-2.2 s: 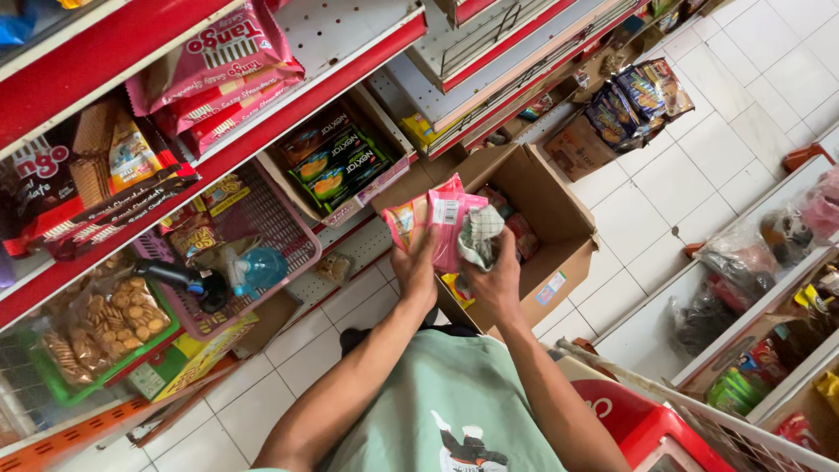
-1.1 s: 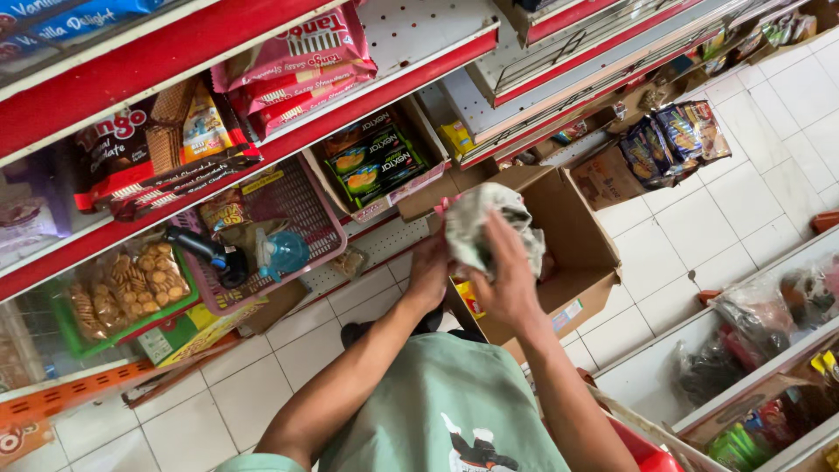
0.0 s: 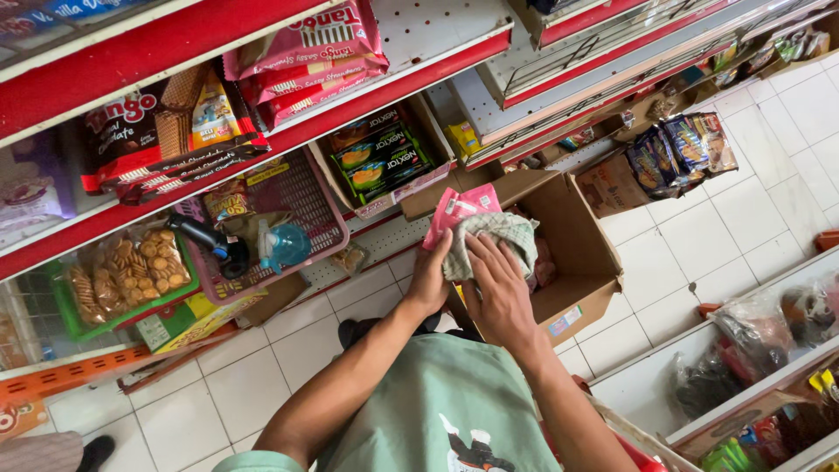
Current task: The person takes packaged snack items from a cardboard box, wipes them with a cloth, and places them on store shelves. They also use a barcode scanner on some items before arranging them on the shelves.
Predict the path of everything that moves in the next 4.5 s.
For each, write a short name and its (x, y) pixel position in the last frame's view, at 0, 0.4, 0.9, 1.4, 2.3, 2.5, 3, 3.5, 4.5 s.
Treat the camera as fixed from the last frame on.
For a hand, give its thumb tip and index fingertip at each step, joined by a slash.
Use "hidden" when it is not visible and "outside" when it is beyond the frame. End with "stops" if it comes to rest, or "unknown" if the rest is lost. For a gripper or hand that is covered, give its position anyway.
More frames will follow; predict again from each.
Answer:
green and white checked cloth: (496, 241) (491, 229) (522, 257) (515, 284) (520, 301) (520, 283) (509, 290) (510, 253) (498, 177)
pink Nabati wafer pack: (459, 214) (454, 212) (432, 211) (440, 206) (463, 238) (472, 239) (443, 267) (374, 310) (423, 250)
pink Tango wafer pack: hidden hidden (425, 244) (432, 249) (476, 298) (513, 223) (477, 213) (481, 180) (448, 71)
left hand: (445, 233)/(460, 226) (452, 242)/(459, 225) (390, 225)/(405, 207) (433, 229)/(410, 206) (441, 302)/(441, 300) (434, 294)/(428, 292) (438, 256)/(406, 184) (386, 240)/(397, 235) (432, 183)/(420, 139)
right hand: (463, 280)/(465, 245) (463, 266)/(473, 229) (550, 239)/(558, 235) (484, 260)/(492, 227) (496, 229)/(497, 204) (548, 205)/(508, 205) (485, 228)/(476, 223) (539, 179)/(526, 177) (497, 118)/(518, 88)

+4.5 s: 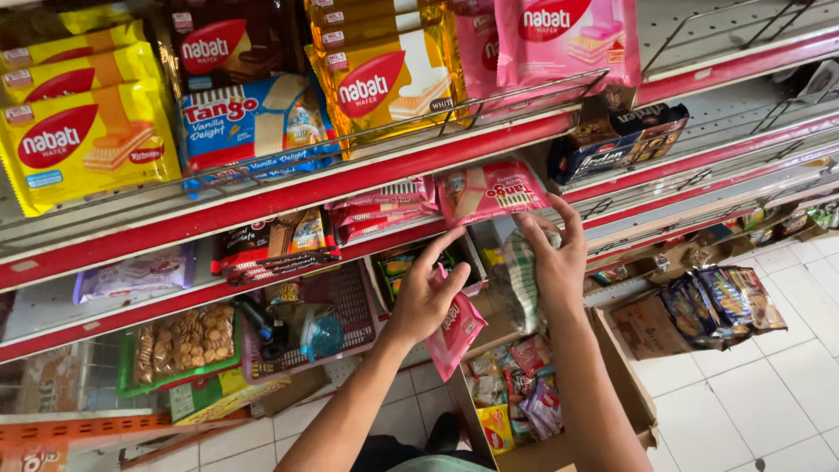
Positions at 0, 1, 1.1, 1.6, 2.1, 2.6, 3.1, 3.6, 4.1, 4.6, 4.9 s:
green and white checked cloth: (524, 273) (514, 318) (523, 313) (580, 281) (577, 257) (560, 229) (560, 245) (570, 250) (572, 360) (512, 418) (511, 379)
pink Nabati wafer pack: (454, 328) (504, 243) (526, 235) (625, 189) (621, 145) (530, 121) (531, 124) (539, 122) hidden hidden hidden
left hand: (468, 271)/(462, 234) (437, 216)/(439, 225) (476, 232)/(461, 229) (528, 203)/(510, 160) (517, 236)/(507, 156) (496, 204)/(490, 152) (503, 206)/(482, 176) (531, 228)/(531, 180) (550, 356)/(568, 334) (500, 394)/(514, 375) (512, 388)/(531, 364)
right hand: (527, 225)/(546, 203) (515, 268)/(514, 262) (541, 256)/(538, 255) (626, 212)/(650, 209) (623, 171)/(656, 163) (577, 154)/(586, 143) (570, 158)/(574, 155) (589, 191)/(615, 169) (579, 346)/(601, 337) (508, 414)/(522, 415) (510, 373)/(520, 373)

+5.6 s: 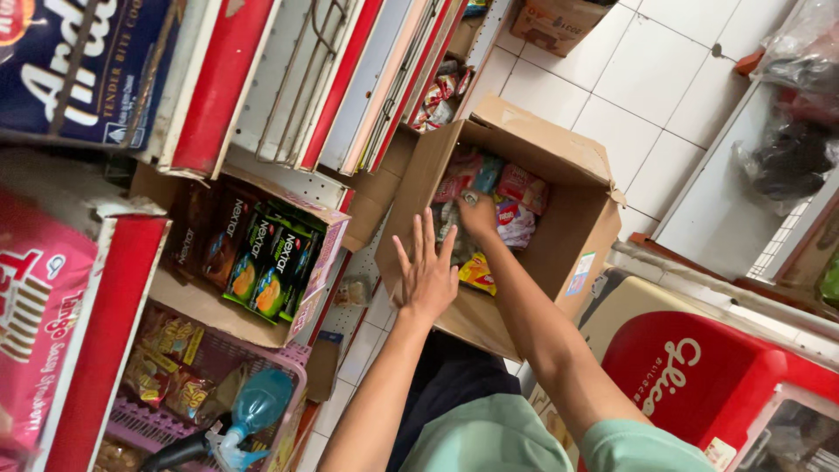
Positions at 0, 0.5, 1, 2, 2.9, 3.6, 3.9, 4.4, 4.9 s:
green and white checked cloth: (459, 210) (488, 256) (487, 210) (368, 411) outside outside outside outside outside
pink Tango wafer pack: (522, 189) (522, 189) (519, 187) (297, 332) (217, 468) (286, 431) (253, 449) (245, 416) (224, 431)
pink Tango wafer pack: (456, 180) (467, 237) (451, 232) (213, 450) outside outside outside outside outside
left hand: (457, 270)/(453, 226) (450, 253)/(453, 237) (445, 244)/(441, 233) (286, 372)/(296, 328) outside/(218, 446) (218, 443)/(234, 402) (208, 447)/(235, 403) (240, 448)/(270, 411) (221, 455)/(247, 429)
right hand: (457, 197)/(461, 193) (493, 231)/(487, 221) (500, 185)/(497, 181) (360, 403)/(333, 379) outside outside outside/(293, 470) outside outside

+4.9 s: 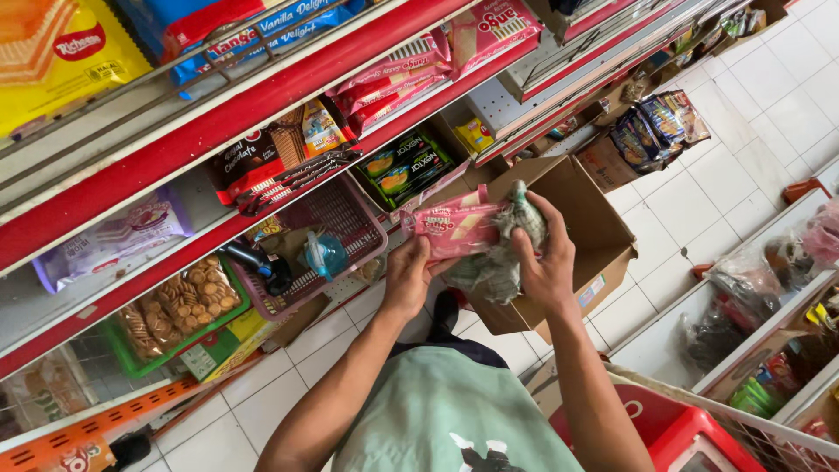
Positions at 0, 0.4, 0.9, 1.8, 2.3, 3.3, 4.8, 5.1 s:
green and white checked cloth: (509, 249) (482, 279) (464, 255) (505, 260) (505, 214) (480, 202) (508, 240) (508, 240)
pink Tango wafer pack: (461, 210) (460, 201) (442, 201) (426, 249) (447, 235) (465, 219) (512, 121) (501, 74)
pink Tango wafer pack: (448, 232) (434, 256) (405, 260) (397, 291) (417, 276) (440, 269) (467, 247) (491, 219)
left hand: (421, 241)/(441, 236) (412, 218)/(428, 209) (404, 227)/(413, 228) (400, 257)/(412, 257) (414, 241)/(428, 240) (429, 236)/(443, 235) (469, 178)/(453, 150) (506, 155)/(490, 121)
right hand: (514, 231)/(529, 197) (478, 286)/(480, 251) (476, 272)/(480, 234) (511, 238)/(534, 223) (519, 217)/(534, 217) (481, 227)/(481, 206) (548, 142)/(548, 133) (550, 92)/(549, 81)

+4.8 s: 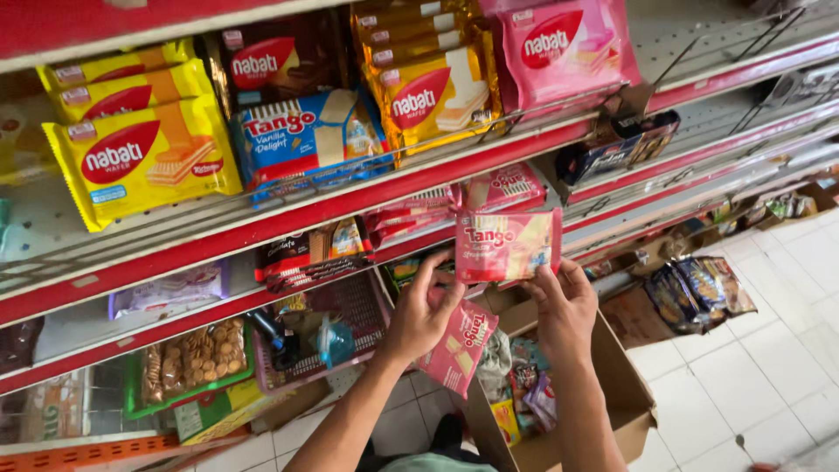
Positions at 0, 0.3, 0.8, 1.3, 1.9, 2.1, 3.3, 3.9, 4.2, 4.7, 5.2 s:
pink Tango wafer pack: (507, 245) (506, 205) (493, 195) (507, 178) (507, 178) (507, 178) hidden hidden hidden hidden hidden
pink Tango wafer pack: (458, 345) (480, 325) (482, 309) (476, 264) (516, 252) (517, 237) (489, 197) (480, 165) stops
purple Nabati wafer packs: (540, 400) (540, 400) (540, 400) (540, 400) (540, 400) (540, 400) (540, 400) (540, 400) (540, 400) (540, 400) (537, 379)
open cardboard box: (564, 387) (564, 387) (564, 387) (564, 387) (564, 387) (564, 387) (564, 387) (564, 387) (560, 351) stops
left hand: (462, 286)/(455, 259) (495, 274)/(487, 242) (496, 251)/(482, 218) (454, 224)/(456, 226) (499, 272)/(494, 251) (492, 260)/(493, 245) (479, 224)/(475, 215) (520, 335)/(524, 322) (502, 369)/(505, 351) (519, 370)/(525, 352) (524, 369)/(524, 356)
right hand: (543, 266)/(545, 258) (550, 224)/(552, 214) (522, 200)/(534, 191) (510, 276)/(507, 257) (581, 244)/(558, 221) (600, 242)/(574, 206) (521, 197)/(524, 173) (520, 343)/(522, 341) (505, 402)/(502, 407) (507, 383)/(516, 365) (516, 379)/(518, 383)

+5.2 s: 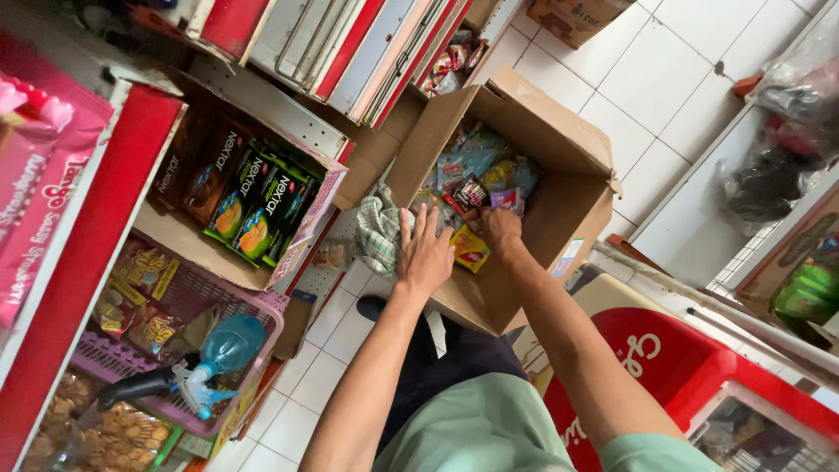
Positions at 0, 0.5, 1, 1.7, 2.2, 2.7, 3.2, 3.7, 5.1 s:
green and white checked cloth: (379, 228) (379, 228) (379, 228) (270, 314) (286, 301) (229, 329) (210, 382) (230, 379) (270, 380)
purple Nabati wafer packs: (505, 202) (469, 229) (369, 276) (291, 299) (240, 349) (240, 366) (250, 368) (251, 394) (244, 364)
open cardboard box: (501, 203) (468, 182) stops
left hand: (453, 250)/(450, 230) (462, 288)/(451, 230) (382, 305)/(357, 268) (325, 332)/(279, 299) (251, 385)/(228, 349) (238, 411)/(222, 360) (250, 413)/(232, 365) (201, 407)/(233, 373) (211, 365)/(232, 365)
right hand: (477, 220)/(483, 219) (483, 240)/(486, 234) (411, 231)/(411, 216) (302, 369)/(274, 349) (325, 324)/(314, 317) (251, 345)/(246, 333) (216, 421)/(222, 380) (233, 412)/(224, 378) (285, 399)/(282, 383)

